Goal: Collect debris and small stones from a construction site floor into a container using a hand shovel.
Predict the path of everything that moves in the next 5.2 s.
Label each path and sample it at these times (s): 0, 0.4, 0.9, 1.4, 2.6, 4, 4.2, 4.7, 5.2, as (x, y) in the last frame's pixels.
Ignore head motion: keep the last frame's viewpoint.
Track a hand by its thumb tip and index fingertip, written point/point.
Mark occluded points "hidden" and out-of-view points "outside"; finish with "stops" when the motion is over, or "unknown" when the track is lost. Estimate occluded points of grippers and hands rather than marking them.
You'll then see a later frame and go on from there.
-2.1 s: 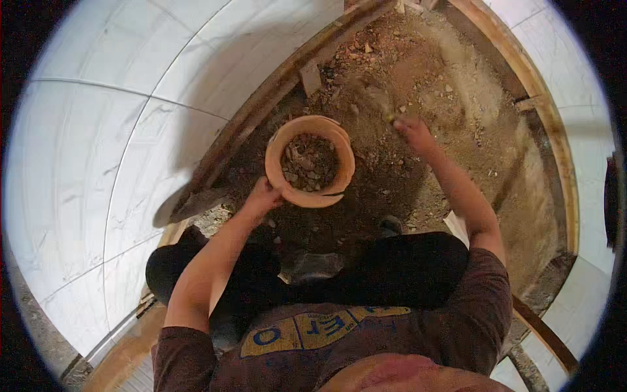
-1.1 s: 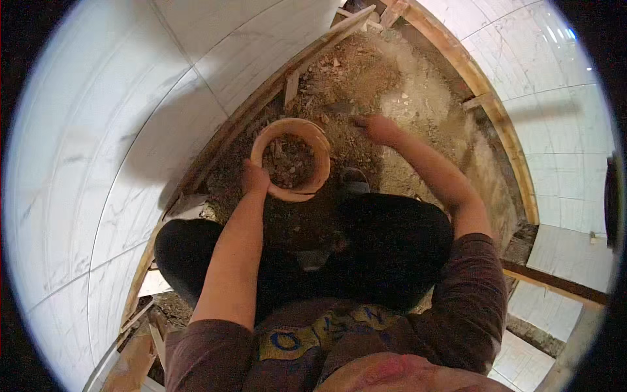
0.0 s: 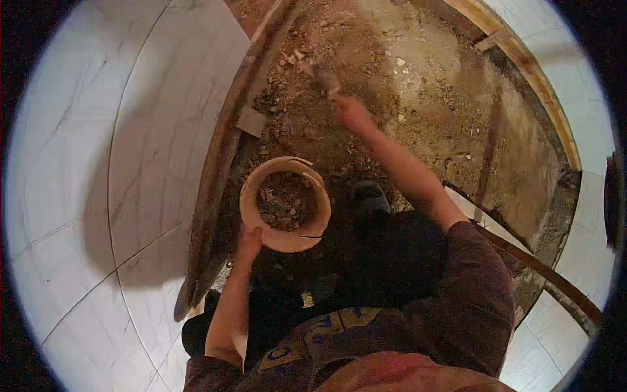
cracked orange plastic bucket: (285, 204) (280, 203) (275, 202) (275, 202) (277, 205) (236, 290) (234, 288) (243, 286) (240, 281)
small metal hand trowel: (325, 80) (442, 114) (333, 68) (482, 123) (463, 128) (323, 125) (315, 182) (305, 193) (318, 254)
left hand: (256, 230)/(252, 223) (255, 226)/(252, 221) (250, 225)/(244, 219) (250, 225)/(243, 215) (252, 234)/(250, 228) (254, 330)/(249, 317) (252, 327)/(248, 315) (250, 320)/(252, 314) (249, 317)/(248, 310)
right hand: (339, 109)/(333, 97) (428, 125)/(431, 121) (341, 93)/(336, 83) (472, 128)/(474, 130) (468, 141)/(465, 146) (341, 143)/(340, 132) (339, 191)/(332, 179) (326, 192)/(318, 183) (334, 241)/(322, 240)

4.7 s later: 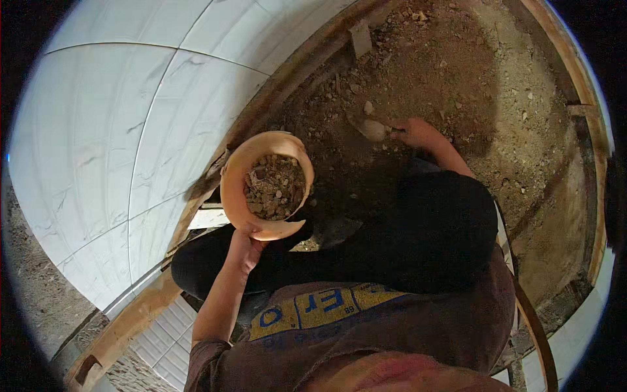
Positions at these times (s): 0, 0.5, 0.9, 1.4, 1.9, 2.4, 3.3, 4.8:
cracked orange plastic bucket: (266, 185) (265, 180) (266, 182) (272, 176) (272, 176) (275, 178) (306, 165) (350, 114)
small metal hand trowel: (373, 129) (354, 194) (430, 103) (398, 145) (364, 149) (367, 108) (415, 90) (405, 79)
left hand: (254, 223)/(258, 219) (254, 219)/(255, 214) (255, 222)/(257, 215) (256, 213)/(260, 209) (256, 213)/(259, 208) (260, 211)/(262, 208) (283, 193)/(288, 191) (326, 125)/(325, 132)
right hand: (394, 138)/(389, 127) (377, 189)/(365, 183) (443, 127)/(445, 116) (421, 153)/(419, 145) (391, 162)/(385, 151) (391, 123)/(390, 116) (429, 117)/(430, 106) (433, 86)/(429, 79)

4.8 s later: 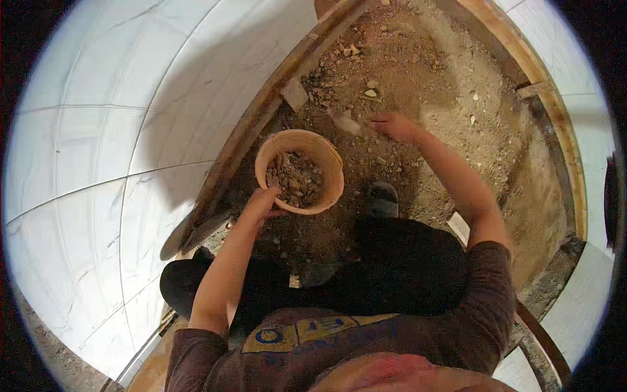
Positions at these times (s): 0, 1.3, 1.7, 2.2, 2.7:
small metal hand trowel: (346, 122) (322, 107) (337, 95) (346, 98) (402, 90)
left hand: (279, 188)/(279, 193) (271, 195)/(270, 203) (276, 204)/(274, 207) (278, 203)/(275, 207) (276, 193)/(280, 193)
right hand: (374, 123)/(370, 116) (348, 119)/(347, 112) (362, 110)/(362, 101) (363, 114)/(364, 107) (408, 115)/(412, 106)

